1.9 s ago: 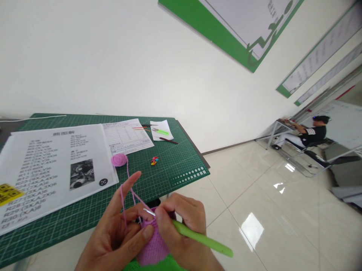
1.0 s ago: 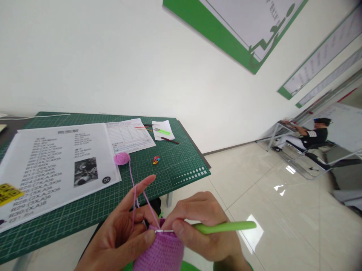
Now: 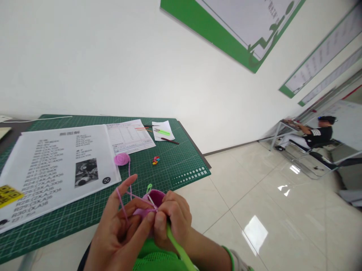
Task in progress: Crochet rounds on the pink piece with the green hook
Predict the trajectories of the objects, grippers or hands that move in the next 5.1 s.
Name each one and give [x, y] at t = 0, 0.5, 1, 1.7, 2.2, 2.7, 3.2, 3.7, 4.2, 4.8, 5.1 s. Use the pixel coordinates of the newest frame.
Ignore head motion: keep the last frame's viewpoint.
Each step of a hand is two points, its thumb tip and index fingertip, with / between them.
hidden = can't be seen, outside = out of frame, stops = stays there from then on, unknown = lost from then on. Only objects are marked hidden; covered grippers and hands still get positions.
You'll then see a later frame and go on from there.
pink crochet piece: [150, 209] [155, 235] [160, 244] [159, 245] [157, 208] [155, 223] [159, 244] [162, 248] [163, 247] stops
green-handled crochet hook: [175, 242] [194, 249] [194, 239] [194, 227] [180, 238] [187, 244] [200, 249] [210, 242] [205, 235] [215, 238] [214, 233]
left hand: [161, 210]/[135, 176] [157, 215]/[145, 180] [159, 219]/[148, 181] [155, 220]/[150, 182] [166, 213]/[141, 176] [154, 214]/[151, 183] [156, 221]/[155, 186] [158, 227]/[162, 190] [160, 223]/[161, 189] [158, 224]/[160, 191] [162, 224]/[164, 191]
right hand: [162, 215]/[156, 221] [173, 238]/[159, 228] unknown

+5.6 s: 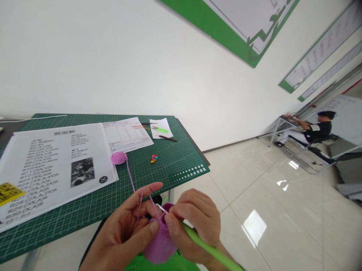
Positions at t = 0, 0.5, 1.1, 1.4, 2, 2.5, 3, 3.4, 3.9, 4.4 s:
pink crochet piece: [160, 238] [159, 234] [162, 240] [161, 241] [159, 248] [158, 254] [159, 253] [159, 254] [158, 259] [158, 258]
green-handled crochet hook: [199, 240] [196, 237] [202, 242] [202, 242] [204, 241] [203, 244] [202, 242] [205, 247] [204, 245] [205, 248]
left hand: [162, 217]/[159, 186] [160, 216]/[148, 174] [160, 219]/[151, 176] [161, 220]/[159, 182] [157, 223]/[157, 183] [157, 223]/[154, 181] [159, 226]/[154, 181] [160, 225]/[157, 183] [156, 230]/[154, 186] [155, 230]/[151, 185]
right hand: [170, 214]/[167, 225] [165, 223]/[159, 218] [175, 215]/[165, 229] [176, 215]/[167, 230] [177, 215]/[169, 236] [173, 220]/[166, 236] [170, 216]/[165, 234] [176, 216]/[169, 238] [181, 220]/[163, 239] [185, 219]/[162, 240]

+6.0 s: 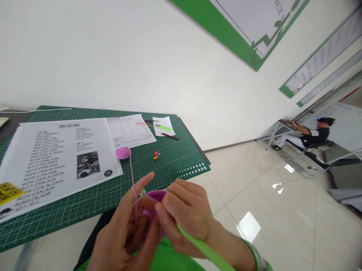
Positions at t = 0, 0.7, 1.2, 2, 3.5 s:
pink crochet piece: hidden [157, 230] [162, 243] [164, 240] [167, 240]
green-handled crochet hook: [198, 244] [205, 247] [223, 243] [202, 218] [222, 234]
right hand: [159, 210]/[167, 226] [183, 235]/[165, 226] [191, 227]/[177, 247] [175, 198]/[178, 225] [192, 207]/[209, 236]

